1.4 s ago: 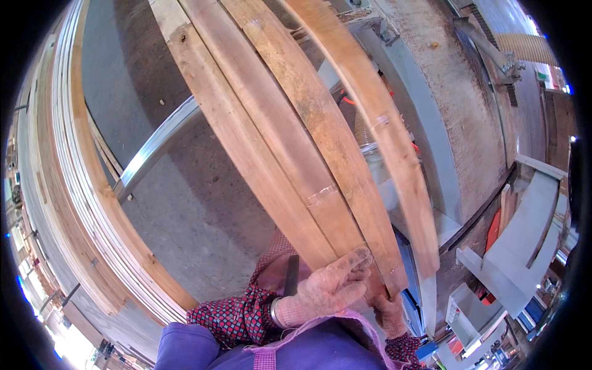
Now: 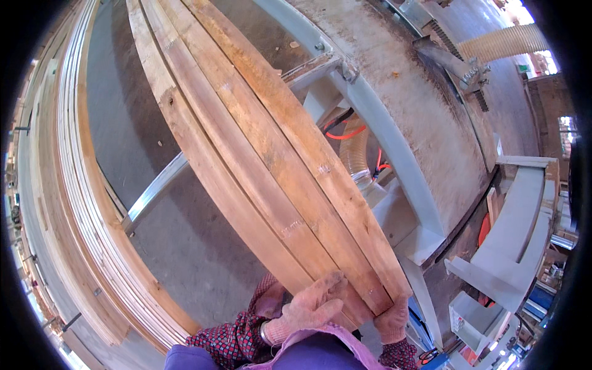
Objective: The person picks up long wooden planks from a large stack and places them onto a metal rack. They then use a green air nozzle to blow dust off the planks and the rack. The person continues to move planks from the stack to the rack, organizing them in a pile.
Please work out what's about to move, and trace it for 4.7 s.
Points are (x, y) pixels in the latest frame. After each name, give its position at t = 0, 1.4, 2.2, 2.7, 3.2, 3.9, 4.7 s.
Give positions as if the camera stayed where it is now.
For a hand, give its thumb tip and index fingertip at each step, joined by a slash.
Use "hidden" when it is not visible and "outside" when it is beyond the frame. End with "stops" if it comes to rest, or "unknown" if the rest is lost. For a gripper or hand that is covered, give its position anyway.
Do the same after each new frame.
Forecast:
long wooden plank: (298, 129) (252, 104) (137, 103) stops
left hand: (336, 305)/(339, 276) (301, 311)/(292, 284) (239, 346)/(208, 342) (230, 317)/(211, 313) outside/(214, 369) outside outside/(199, 364)
right hand: (401, 295)/(390, 280) (403, 285)/(392, 273) (359, 280)/(359, 260) (257, 306)/(264, 285) (190, 348)/(187, 337) (198, 292)/(201, 279) (239, 315)/(254, 312)

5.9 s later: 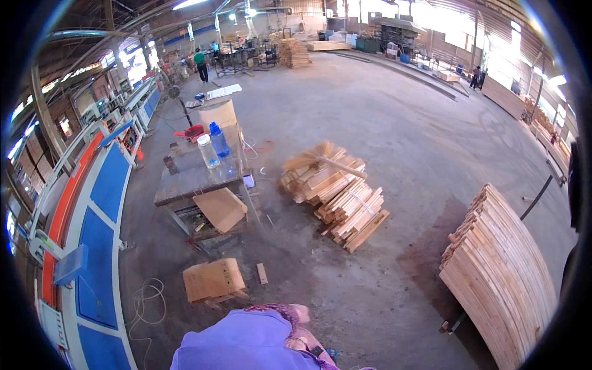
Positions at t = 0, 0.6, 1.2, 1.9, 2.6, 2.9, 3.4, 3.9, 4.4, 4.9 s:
left hand: (302, 323)/(302, 320) (344, 335)/(341, 333) (485, 348)/(482, 347) outside unknown
right hand: (376, 357)/(376, 360) outside outside unknown

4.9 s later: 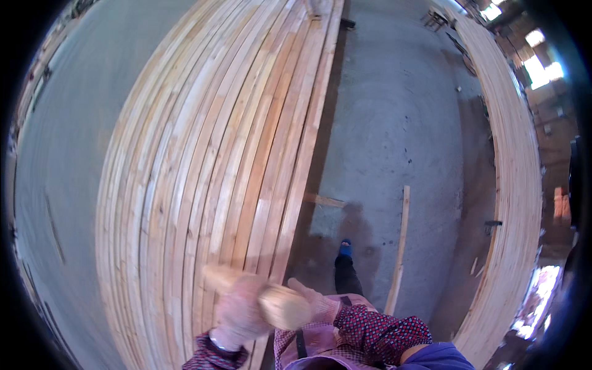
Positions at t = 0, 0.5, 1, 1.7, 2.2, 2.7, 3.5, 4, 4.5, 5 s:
short wooden block: (254, 294) (401, 221) (410, 211) (362, 210) (293, 209) (358, 201) (322, 212) (329, 258) (232, 369) outside
left hand: (280, 307)/(266, 283) (371, 280)/(373, 248) (307, 299)/(290, 276) (305, 294)/(289, 270) (310, 299)/(290, 276) (312, 291)/(293, 272) (312, 274)/(302, 275) (313, 311)/(309, 312) (302, 364)/(304, 359) (317, 338)/(319, 332)
right hand: (295, 285)/(279, 293) (418, 220)/(402, 218) (412, 206)/(410, 208) (371, 200)/(365, 204) (300, 197)/(303, 198) (359, 194)/(363, 195) (322, 194)/(312, 204) (299, 282)/(301, 280) outside (262, 345)/(258, 338)

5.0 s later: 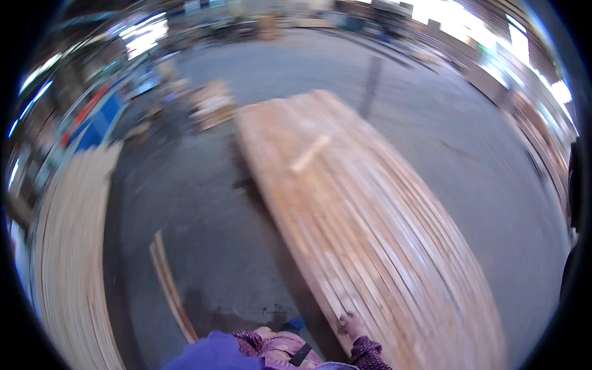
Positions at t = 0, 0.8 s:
left hand: (274, 336)/(270, 336) outside
right hand: (340, 320)/(342, 318) outside

